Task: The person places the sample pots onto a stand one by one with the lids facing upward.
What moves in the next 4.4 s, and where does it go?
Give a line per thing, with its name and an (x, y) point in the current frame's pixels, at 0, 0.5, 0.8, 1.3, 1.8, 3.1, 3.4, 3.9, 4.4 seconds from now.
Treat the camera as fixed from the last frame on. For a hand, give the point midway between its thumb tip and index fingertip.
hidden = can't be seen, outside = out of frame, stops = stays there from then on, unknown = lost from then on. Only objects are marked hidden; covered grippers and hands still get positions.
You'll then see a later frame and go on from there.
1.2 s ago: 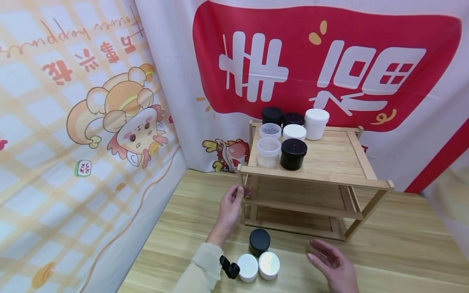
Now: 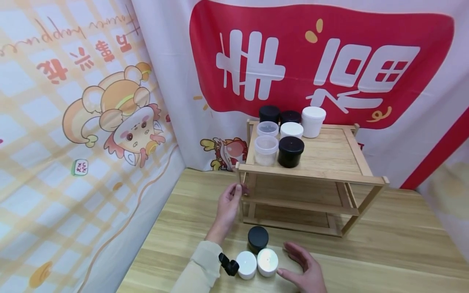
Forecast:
white sample pot: (267, 262) (267, 262) (267, 262) (267, 262) (268, 261) (277, 254) (287, 244) (299, 234) (311, 223)
right hand: (277, 255) (266, 254) (263, 256) (260, 260) (261, 259) (270, 253) (280, 244) (292, 231) (304, 221)

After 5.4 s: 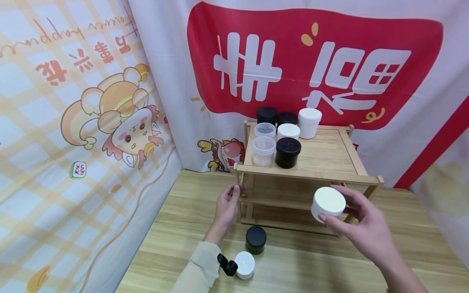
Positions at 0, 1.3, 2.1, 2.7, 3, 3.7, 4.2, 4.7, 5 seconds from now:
white sample pot: (328, 205) (337, 166) (329, 158) (320, 143) (316, 140) (313, 136) (312, 137) (312, 136) (308, 135)
right hand: (322, 200) (333, 160) (325, 151) (314, 137) (311, 135) (310, 131) (309, 134) (308, 135) (305, 133)

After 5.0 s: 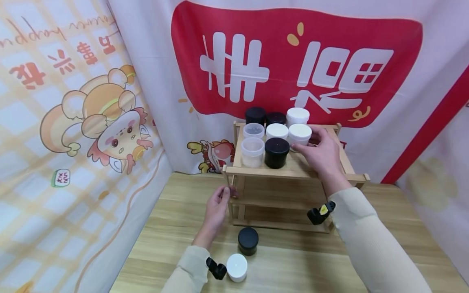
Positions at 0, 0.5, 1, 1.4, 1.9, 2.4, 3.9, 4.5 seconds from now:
right hand: (296, 135) (300, 134) (301, 137) (301, 136) (315, 138) (308, 212) (251, 237) (246, 238)

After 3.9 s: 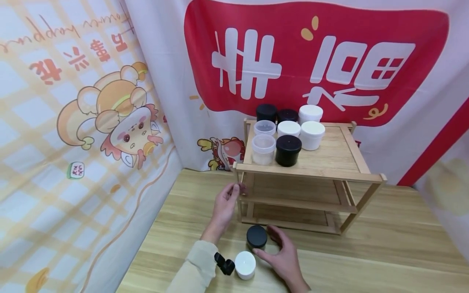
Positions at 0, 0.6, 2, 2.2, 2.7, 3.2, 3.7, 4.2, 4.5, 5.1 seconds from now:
black sample pot: (256, 238) (256, 237) (264, 236) (271, 233) (288, 221) (307, 200) (315, 184) (323, 169) (325, 161) (323, 153)
right hand: (257, 237) (252, 237) (260, 236) (266, 233) (282, 221) (302, 197) (309, 181) (318, 166) (321, 159) (320, 149)

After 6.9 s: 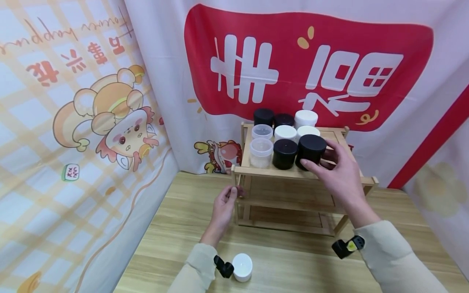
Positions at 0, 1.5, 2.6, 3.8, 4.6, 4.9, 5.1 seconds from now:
white sample pot: (242, 267) (242, 267) (242, 267) (243, 266) (263, 262) (280, 256) (292, 249)
right hand: (310, 148) (280, 243) (247, 262) (240, 265) (260, 262) (276, 257) (287, 250)

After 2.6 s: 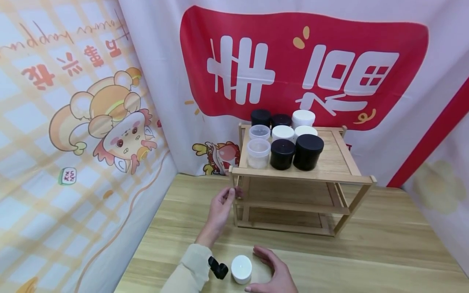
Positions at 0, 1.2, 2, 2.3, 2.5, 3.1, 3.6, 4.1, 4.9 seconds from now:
white sample pot: (241, 269) (242, 268) (263, 264) (280, 257) (291, 249) (317, 203) (332, 181) (349, 164) hidden
right hand: (247, 263) (239, 266) (259, 264) (276, 258) (286, 250) (316, 205) (331, 179) (346, 162) unknown

